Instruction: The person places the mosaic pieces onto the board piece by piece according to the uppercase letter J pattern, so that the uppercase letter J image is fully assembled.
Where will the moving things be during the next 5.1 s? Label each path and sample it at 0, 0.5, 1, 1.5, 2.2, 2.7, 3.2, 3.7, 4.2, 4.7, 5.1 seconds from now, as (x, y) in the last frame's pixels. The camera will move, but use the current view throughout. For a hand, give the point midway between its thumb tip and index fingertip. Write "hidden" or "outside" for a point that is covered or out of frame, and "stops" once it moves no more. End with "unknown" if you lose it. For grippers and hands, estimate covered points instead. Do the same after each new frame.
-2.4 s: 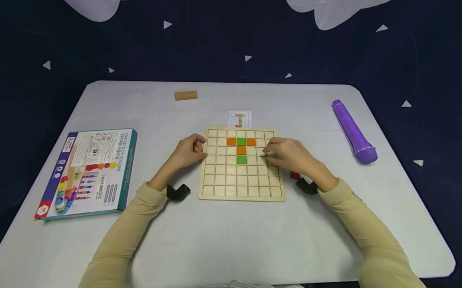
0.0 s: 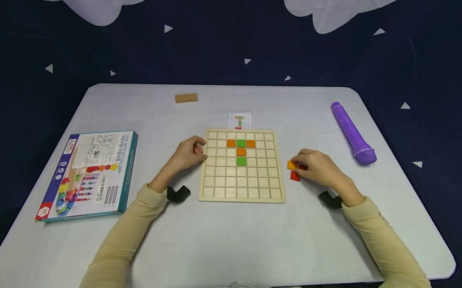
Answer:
orange square tile: (292, 165) (285, 163) (274, 163) (263, 167) (252, 170) (246, 171) (243, 171) stops
right hand: (295, 166) (288, 163) (276, 165) (266, 168) (253, 171) (251, 173) (246, 174) (244, 174) (250, 170) (272, 166) (288, 164)

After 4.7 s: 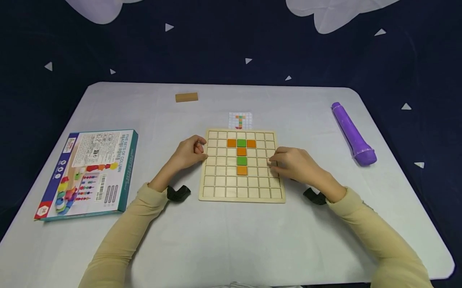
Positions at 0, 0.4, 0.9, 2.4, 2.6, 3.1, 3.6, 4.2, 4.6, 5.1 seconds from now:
red quarter-circle tile: (303, 168) (303, 168) (303, 168) (289, 167) (284, 167) (271, 171) (260, 175) (251, 179) (245, 182) (242, 181)
right hand: (272, 166) (289, 164) (301, 165) (288, 169) (283, 170) (271, 174) (262, 178) (251, 182) (246, 185) (242, 183)

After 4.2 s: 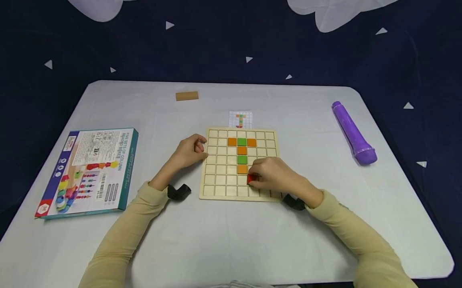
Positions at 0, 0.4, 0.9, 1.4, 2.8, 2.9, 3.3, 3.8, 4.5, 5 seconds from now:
red quarter-circle tile: (251, 178) (246, 181) (243, 180) stops
right hand: (252, 181) (247, 184) (243, 182) (242, 182) (280, 169) (283, 170) (291, 172) (294, 178) (289, 173) (291, 172)

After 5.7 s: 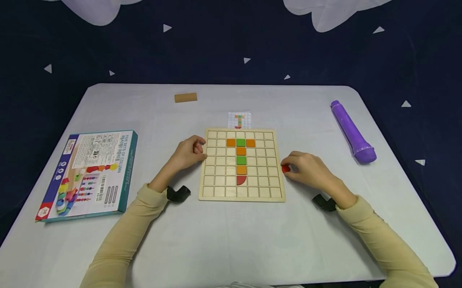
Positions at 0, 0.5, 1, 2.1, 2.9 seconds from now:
red quarter-circle tile: (286, 169) (288, 165) (284, 165) (250, 174) hidden
right hand: (285, 170) (290, 167) (285, 166) (251, 176) unknown

